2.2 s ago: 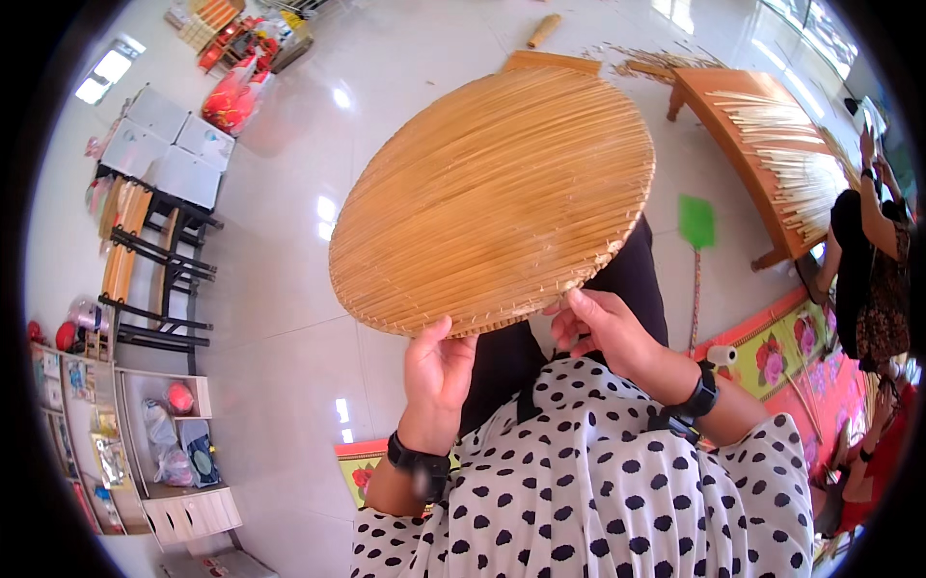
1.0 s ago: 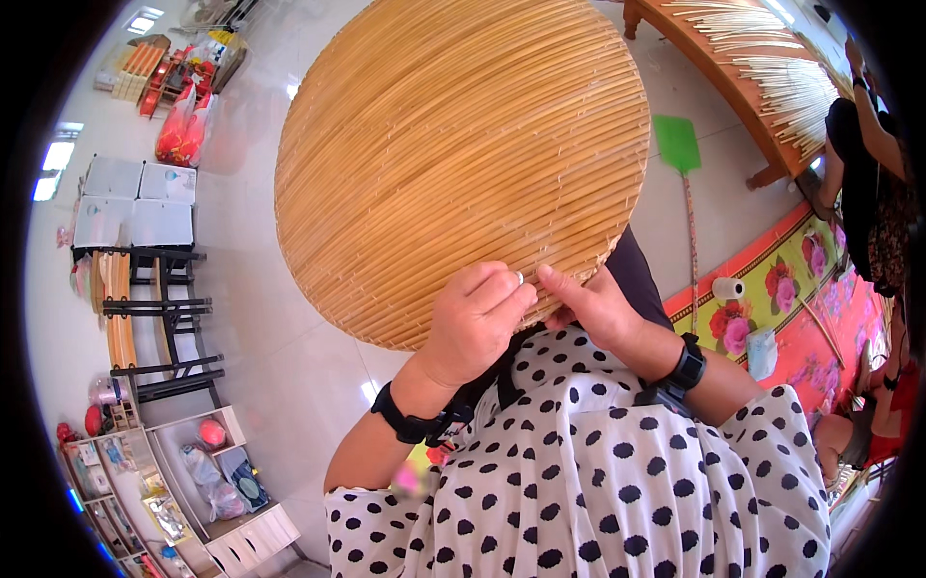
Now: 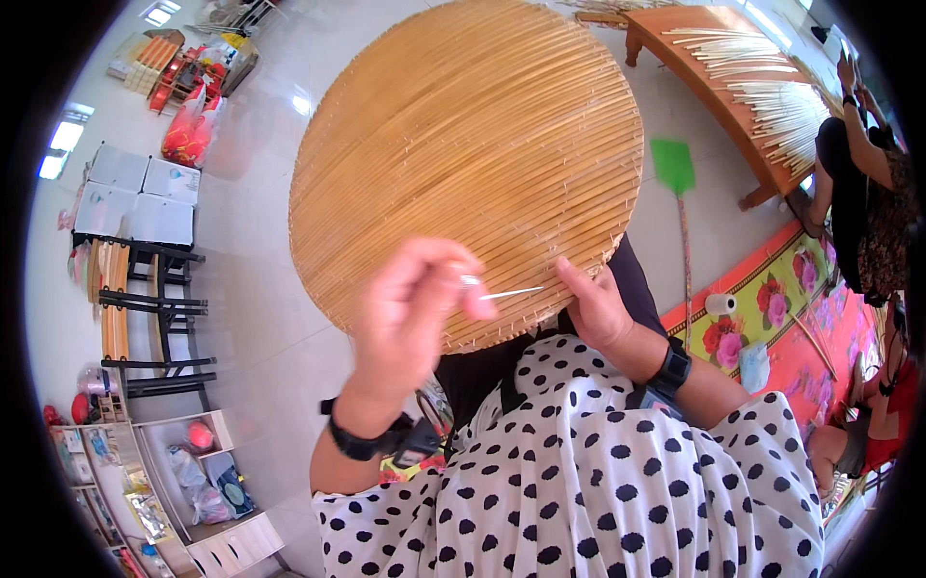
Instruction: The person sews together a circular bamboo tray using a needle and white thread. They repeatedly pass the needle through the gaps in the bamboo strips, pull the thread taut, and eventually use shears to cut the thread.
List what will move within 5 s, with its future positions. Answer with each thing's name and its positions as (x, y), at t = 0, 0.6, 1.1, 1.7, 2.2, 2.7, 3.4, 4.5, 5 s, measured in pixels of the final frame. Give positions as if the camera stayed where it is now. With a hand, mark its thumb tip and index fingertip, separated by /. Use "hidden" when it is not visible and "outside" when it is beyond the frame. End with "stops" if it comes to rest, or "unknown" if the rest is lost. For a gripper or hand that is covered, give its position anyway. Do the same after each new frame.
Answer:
round bamboo tray: (466, 171) (496, 163) (522, 112) (530, 84) (500, 166) (461, 165) (453, 172) (463, 168) (465, 167)
needle with white thread: (499, 295) (419, 305) (181, 401) (227, 355) (330, 430) (417, 420) (473, 275) (508, 223) (505, 220)
left hand: (453, 264)/(466, 268) (355, 258)/(375, 257) (78, 401)/(109, 399) (146, 353)/(163, 345) (255, 433)/(266, 433) (379, 475)/(396, 471) (454, 257)/(458, 270) (496, 242)/(487, 242) (488, 247)/(490, 233)
right hand: (560, 257)/(546, 241) (591, 170)/(571, 173) (629, 133)/(613, 135) (602, 97)/(596, 98) (537, 139)/(547, 146) (517, 156)/(511, 106) (549, 253)/(533, 246) (549, 290)/(529, 280) (542, 295)/(521, 284)

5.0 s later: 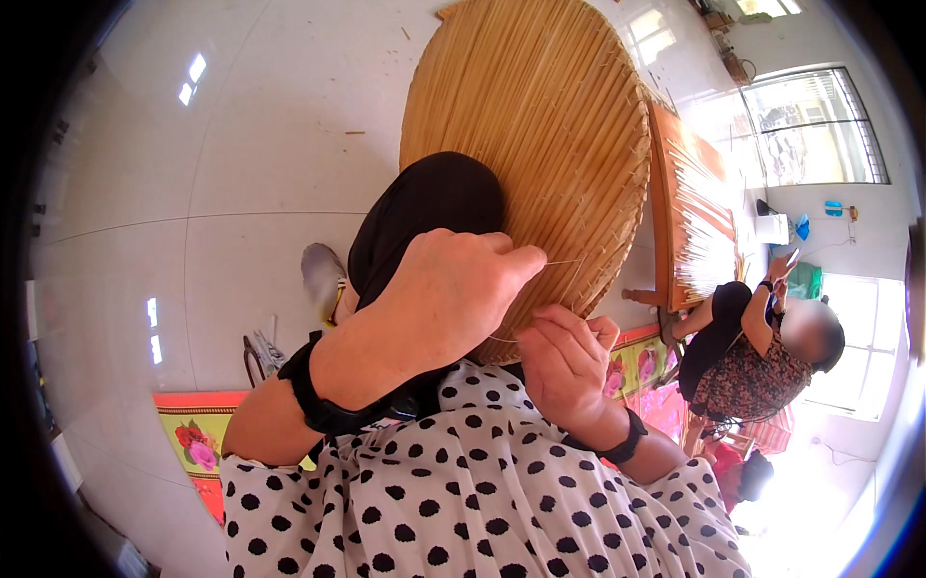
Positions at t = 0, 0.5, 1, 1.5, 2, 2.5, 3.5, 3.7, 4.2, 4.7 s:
round bamboo tray: (530, 162) (532, 162) (532, 162) (537, 159) (542, 166) (455, 177) (428, 161) (428, 158) (423, 154) (422, 153)
needle with white thread: (560, 262) (567, 264) (565, 262) (573, 263) (541, 259) hidden hidden hidden hidden hidden
left hand: (517, 275)/(529, 261) (521, 275)/(534, 262) (519, 274)/(532, 260) (521, 278)/(550, 258) (503, 258)/(527, 250) (336, 312)/(351, 303) (319, 330)/(316, 337) (332, 334)/(332, 334) (334, 337)/(347, 324) (333, 339)/(342, 330)
right hand: (535, 347)/(529, 331) (536, 350)/(531, 337) (533, 350)/(529, 337) (532, 352)/(528, 342) (556, 309)/(561, 268) (457, 359)/(464, 285) (451, 368)/(439, 269) stops

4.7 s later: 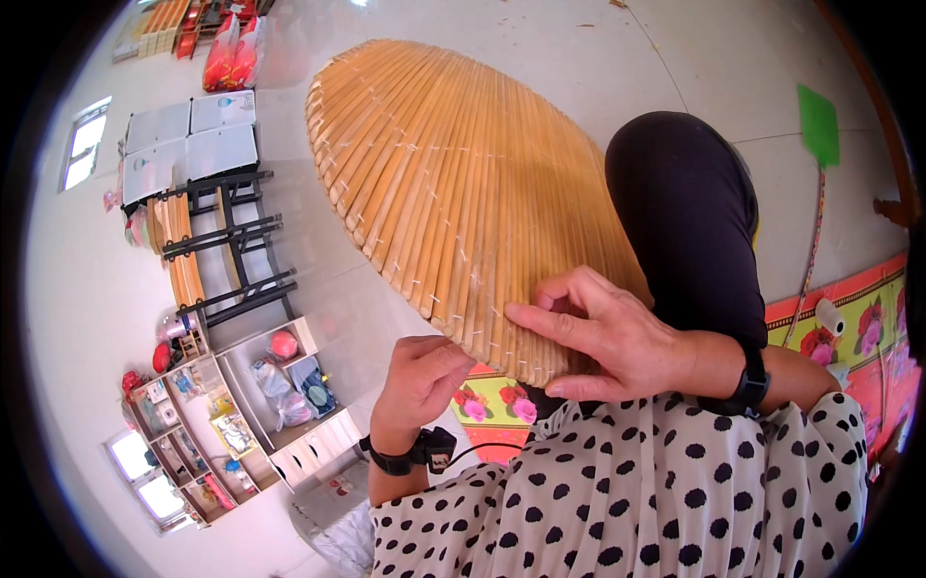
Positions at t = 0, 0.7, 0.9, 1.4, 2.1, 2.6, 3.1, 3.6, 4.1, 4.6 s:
left hand: (471, 366)/(476, 359) (474, 355)/(469, 362) (475, 354)/(470, 362) (481, 348)/(484, 340) (478, 350)/(485, 331) (475, 360)/(484, 338) (466, 364)/(476, 349) (471, 348)/(468, 343) (470, 345)/(465, 342) (490, 336)/(492, 333)

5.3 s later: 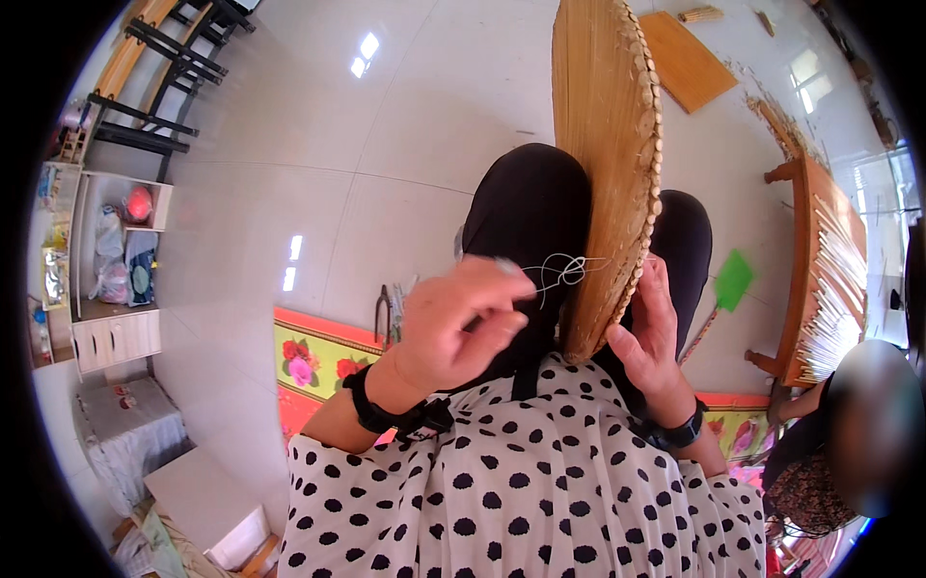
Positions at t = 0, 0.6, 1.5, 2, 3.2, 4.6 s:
round bamboo tray: (611, 173) (616, 160) (616, 160) (616, 161) (595, 148) (604, 147)
needle with white thread: (567, 269) (600, 267) (589, 271) (584, 257) (541, 267) (528, 251)
left hand: (511, 305)/(517, 285) (588, 285)/(589, 263) (576, 309)/(576, 310) (585, 283)/(594, 261) (527, 271)/(540, 271) (468, 252)/(474, 242)
right hand: (608, 329)/(626, 245) (609, 331)/(641, 248) (604, 332)/(636, 250) (599, 332)/(628, 246) (558, 337)/(602, 229) (567, 327)/(607, 227)

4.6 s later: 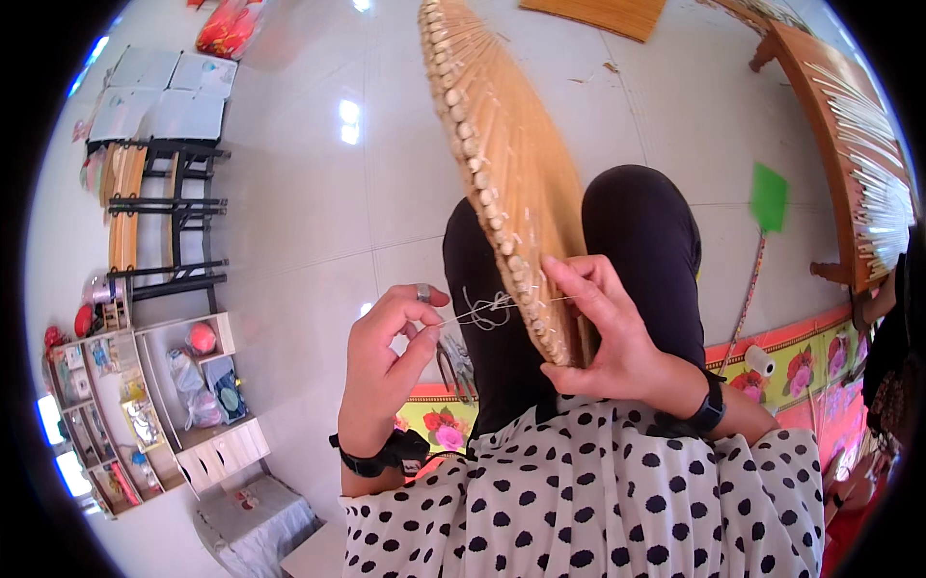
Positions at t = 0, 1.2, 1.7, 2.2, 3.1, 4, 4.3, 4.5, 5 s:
round bamboo tray: (514, 173) (521, 175) (513, 169) (501, 169) (505, 170) (514, 166) (513, 167) (527, 175) (514, 202)
left hand: (433, 334)/(433, 324) (514, 304)/(518, 287) (480, 289)/(474, 290) (477, 274)/(479, 255) (476, 310)/(475, 299) (482, 307)/(480, 294) (438, 214)/(410, 165) (478, 171)/(458, 128) (374, 287)/(358, 251)
right hand: (552, 365)/(543, 263) (555, 364)/(547, 261) (552, 362)/(544, 263) (534, 377)/(526, 265) (542, 360)/(538, 263) (544, 372)/(533, 288) (547, 371)/(534, 286) (550, 370)/(537, 291) (540, 425)/(524, 406)

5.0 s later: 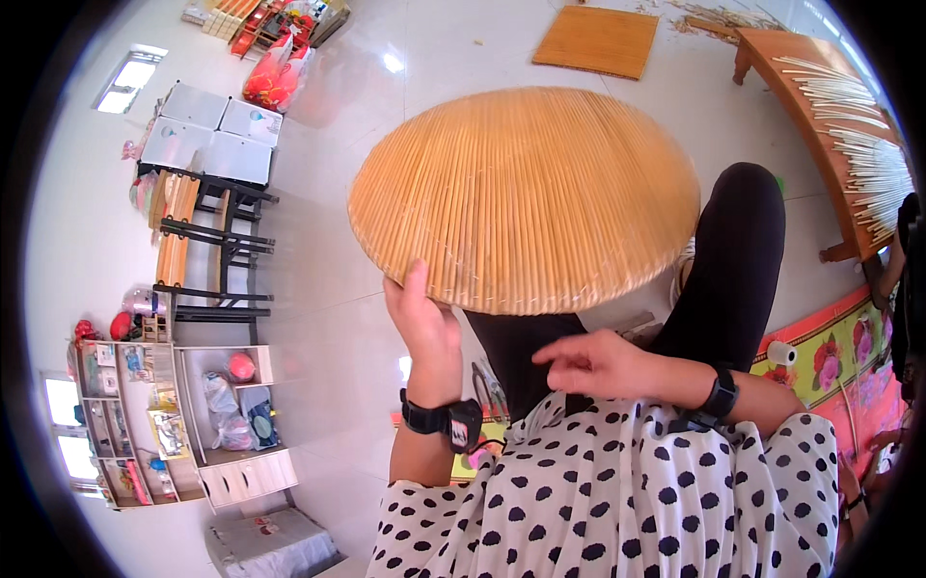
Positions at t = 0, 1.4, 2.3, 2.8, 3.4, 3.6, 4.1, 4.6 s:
round bamboo tray: (524, 199) (584, 229) (575, 224) (576, 225) (564, 227) (556, 214) stops
needle with white thread: hidden (660, 354) (663, 349) (588, 194) (608, 163) (637, 269) (629, 317) (633, 314)
left hand: (419, 262)/(408, 241) (641, 375)/(658, 369) (653, 323)/(649, 326) (372, 93)/(459, 36) (464, 94)/(530, 74) (625, 296)/(627, 285) (610, 341)/(620, 333) (613, 343)/(617, 338)
right hand: (555, 375)/(542, 367) (669, 354)/(657, 341) (659, 363)/(655, 315) (663, 354)/(672, 295) (653, 341)/(655, 334) (660, 329)/(668, 322) (665, 323)/(676, 319) (670, 320)/(680, 321)

